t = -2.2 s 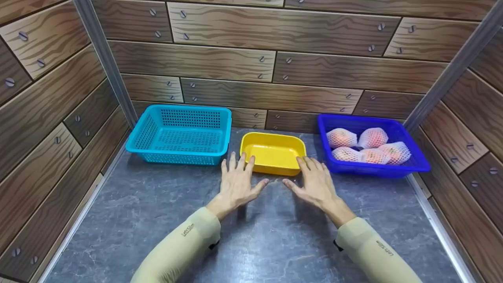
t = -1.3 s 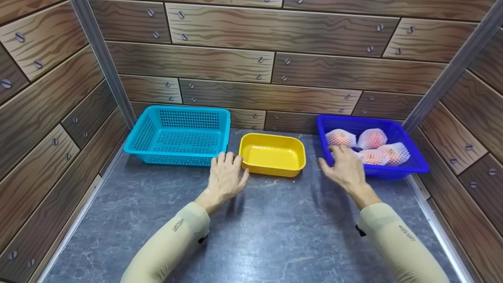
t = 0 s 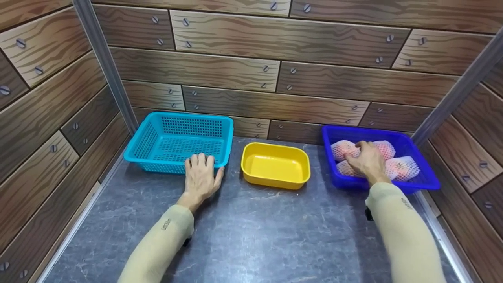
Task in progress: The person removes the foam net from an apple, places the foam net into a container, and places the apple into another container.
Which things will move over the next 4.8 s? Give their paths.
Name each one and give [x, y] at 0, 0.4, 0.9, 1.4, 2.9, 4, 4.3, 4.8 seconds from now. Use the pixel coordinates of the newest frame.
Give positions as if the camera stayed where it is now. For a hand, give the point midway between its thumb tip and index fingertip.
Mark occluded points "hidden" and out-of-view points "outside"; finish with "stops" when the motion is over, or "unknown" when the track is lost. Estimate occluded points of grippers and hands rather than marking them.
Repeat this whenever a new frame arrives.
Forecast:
red apple: [343, 150] [343, 150] [343, 150] [342, 150] [350, 139] [300, 163] [292, 170] [282, 179]
white foam net: [343, 150] [343, 150] [343, 150] [342, 150] [349, 138] [299, 163] [291, 170] [281, 179]
left hand: [226, 167] [225, 169] [225, 169] [225, 169] [226, 169] [226, 170] [231, 170] [259, 181]
right hand: [355, 154] [355, 150] [351, 150] [350, 154] [357, 144] [307, 167] [297, 174] [287, 182]

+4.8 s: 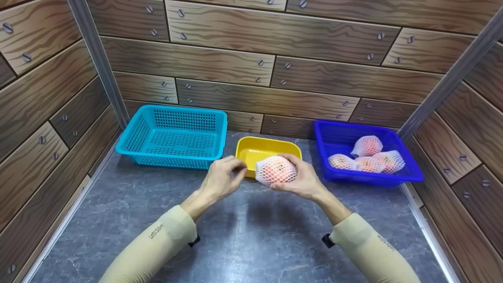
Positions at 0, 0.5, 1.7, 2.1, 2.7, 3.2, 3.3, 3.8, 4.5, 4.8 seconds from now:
red apple: [277, 171] [274, 176] [267, 190] [266, 192] [259, 195] [259, 194] [258, 193] [252, 190] [237, 179] [229, 170]
white foam net: [276, 171] [272, 175] [270, 192] [270, 194] [268, 195] [270, 194] [269, 194] [267, 192] [277, 178] [277, 165]
left hand: [254, 173] [264, 177] [276, 197] [277, 198] [274, 199] [276, 199] [275, 198] [269, 195] [253, 181] [246, 172]
right hand: [281, 174] [276, 179] [274, 195] [272, 197] [274, 199] [278, 195] [279, 195] [283, 197] [297, 182] [298, 170]

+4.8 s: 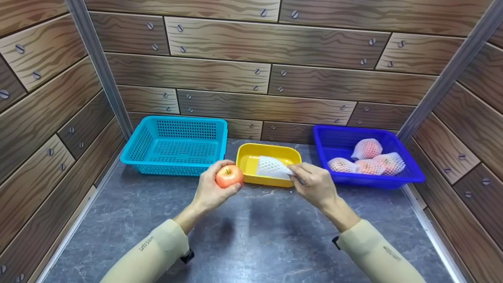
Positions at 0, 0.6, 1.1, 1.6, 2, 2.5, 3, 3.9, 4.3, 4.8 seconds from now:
red apple: [229, 176] [216, 159] [211, 152] [212, 152] [209, 149] [206, 144] [201, 140] [199, 150] [202, 153] [202, 155]
white foam net: [273, 168] [271, 158] [271, 161] [271, 167] [277, 169] stops
left hand: [245, 177] [230, 159] [224, 152] [225, 152] [223, 149] [219, 145] [213, 142] [208, 150] [212, 155] [213, 158]
right hand: [296, 174] [291, 164] [290, 166] [290, 174] [284, 178] [291, 163] [317, 163] [343, 176] stops

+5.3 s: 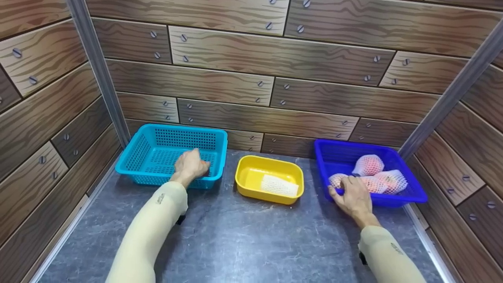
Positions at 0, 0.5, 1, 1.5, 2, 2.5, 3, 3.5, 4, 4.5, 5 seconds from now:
red apple: [338, 181] [338, 181] [338, 181] [338, 181] [338, 181] [338, 181] [338, 181] [338, 181] [338, 179] [343, 171] [346, 164]
white foam net: [338, 181] [338, 181] [338, 181] [338, 181] [338, 181] [338, 181] [338, 181] [338, 181] [335, 178] [341, 172] [343, 167]
left hand: [213, 160] [216, 160] [213, 172] [213, 178] stops
right hand: [342, 190] [341, 190] [341, 190] [341, 190] [346, 188] [354, 179] [350, 182] [349, 185] [347, 182] [349, 174] [351, 165]

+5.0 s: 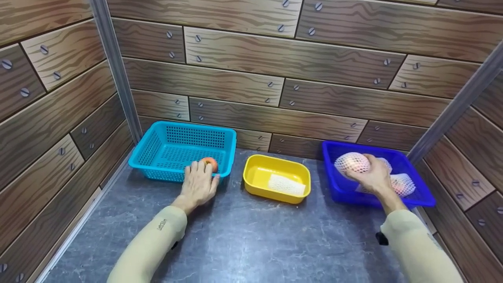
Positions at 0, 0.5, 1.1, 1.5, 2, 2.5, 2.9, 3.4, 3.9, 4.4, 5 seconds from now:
red apple: [354, 164] [337, 168] [318, 180] [305, 191] [281, 221] [271, 239] [270, 241] [270, 240] [277, 218] [280, 209] [281, 209]
white foam net: [352, 164] [335, 168] [316, 179] [303, 191] [280, 220] [269, 239] [268, 241] [268, 239] [276, 218] [278, 209] [278, 209]
left hand: [223, 176] [224, 176] [225, 176] [226, 178] [225, 176] [225, 177] [226, 176] [227, 177] [244, 188] [267, 214] [275, 209]
right hand: [358, 167] [340, 169] [320, 181] [307, 193] [285, 223] [276, 240] [275, 243] [275, 240] [281, 221] [283, 211] [282, 210]

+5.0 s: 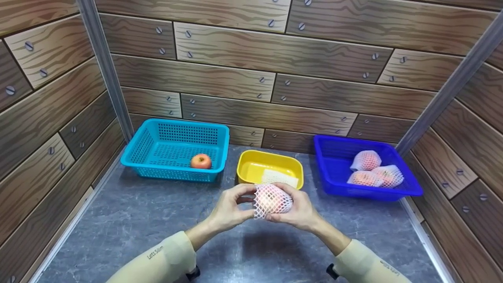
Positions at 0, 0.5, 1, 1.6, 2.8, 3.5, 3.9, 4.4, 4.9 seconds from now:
red apple: [274, 201] [268, 205] [263, 203] [255, 204] [236, 194] [240, 195] [240, 196] [239, 195] [235, 192]
white foam net: [272, 201] [274, 205] [272, 204] [268, 205] [271, 180] [268, 162] [270, 167] stops
left hand: [268, 202] [274, 206] [272, 205] [271, 206] [250, 193] [253, 195] [254, 195] [251, 194] [249, 191]
right hand: [276, 203] [276, 208] [275, 208] [280, 210] [292, 188] [287, 171] [288, 173] [287, 182] [287, 181]

